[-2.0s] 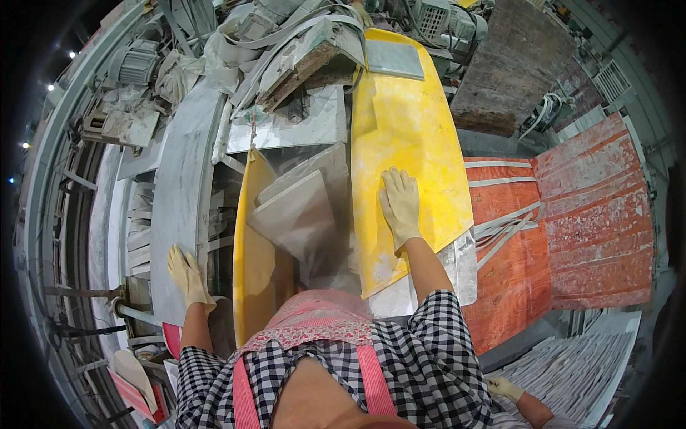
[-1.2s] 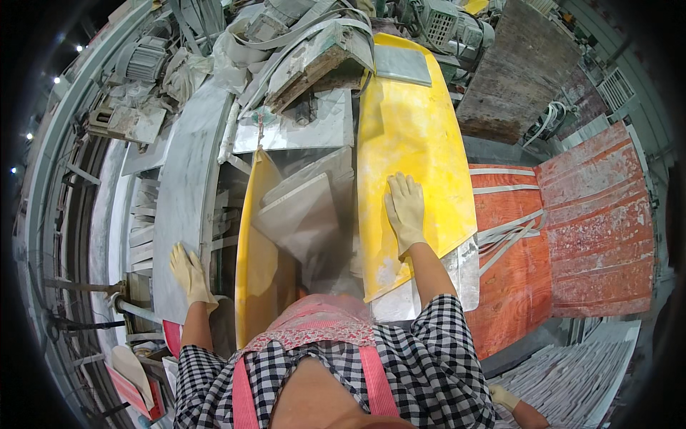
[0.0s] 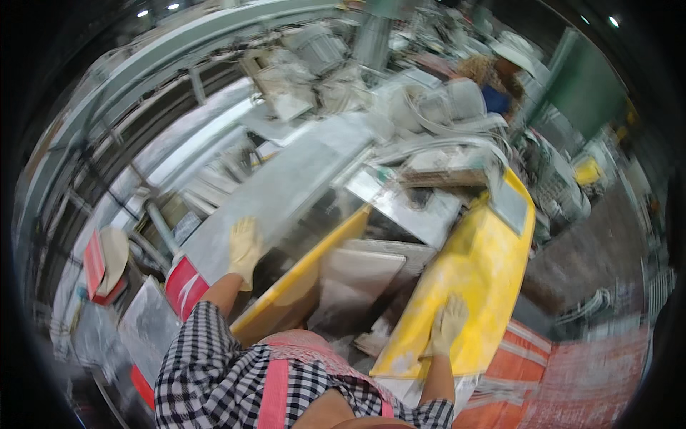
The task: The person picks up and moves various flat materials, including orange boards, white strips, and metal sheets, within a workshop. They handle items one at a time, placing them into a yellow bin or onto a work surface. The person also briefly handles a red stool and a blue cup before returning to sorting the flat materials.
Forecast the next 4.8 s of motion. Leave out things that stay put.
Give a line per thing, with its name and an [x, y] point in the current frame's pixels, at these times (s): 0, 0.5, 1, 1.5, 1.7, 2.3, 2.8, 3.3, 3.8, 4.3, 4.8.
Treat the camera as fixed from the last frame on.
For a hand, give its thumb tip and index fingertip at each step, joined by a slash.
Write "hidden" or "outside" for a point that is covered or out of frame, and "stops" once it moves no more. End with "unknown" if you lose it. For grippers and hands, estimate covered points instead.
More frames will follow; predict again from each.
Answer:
left hand: [258, 237]/[251, 219] [250, 229]/[245, 214] [249, 228]/[245, 213] [248, 228]/[245, 212] [248, 227]/[244, 213] [249, 228]/[245, 212] [250, 228]/[246, 213] [252, 232]/[247, 217] [256, 233]/[250, 216] [249, 229]/[245, 213] [249, 229]/[245, 214]

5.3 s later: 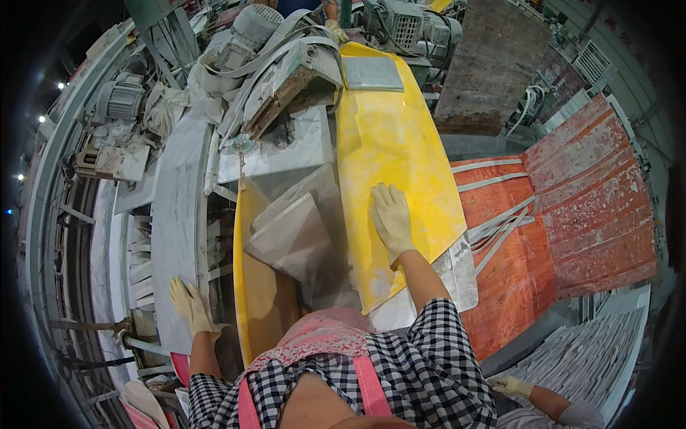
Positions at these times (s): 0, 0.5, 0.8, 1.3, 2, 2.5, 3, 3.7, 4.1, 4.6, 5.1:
left hand: [188, 285]/[175, 277] [189, 285]/[176, 278] [189, 286]/[177, 277] [190, 287]/[177, 278] [191, 287]/[177, 279] [192, 288]/[178, 281] [193, 289]/[179, 280] [194, 290]/[180, 281] [190, 289]/[177, 282] [187, 290]/[175, 280] [205, 328]/[187, 320]
right hand: [377, 204]/[377, 192] [376, 206]/[377, 190] [378, 205]/[379, 190] [380, 206]/[381, 190] [384, 205]/[385, 190] [388, 205]/[388, 191] [389, 206]/[390, 189] [395, 205]/[395, 190] [395, 205]/[397, 191] [399, 204]/[401, 193] [411, 201]/[407, 185]

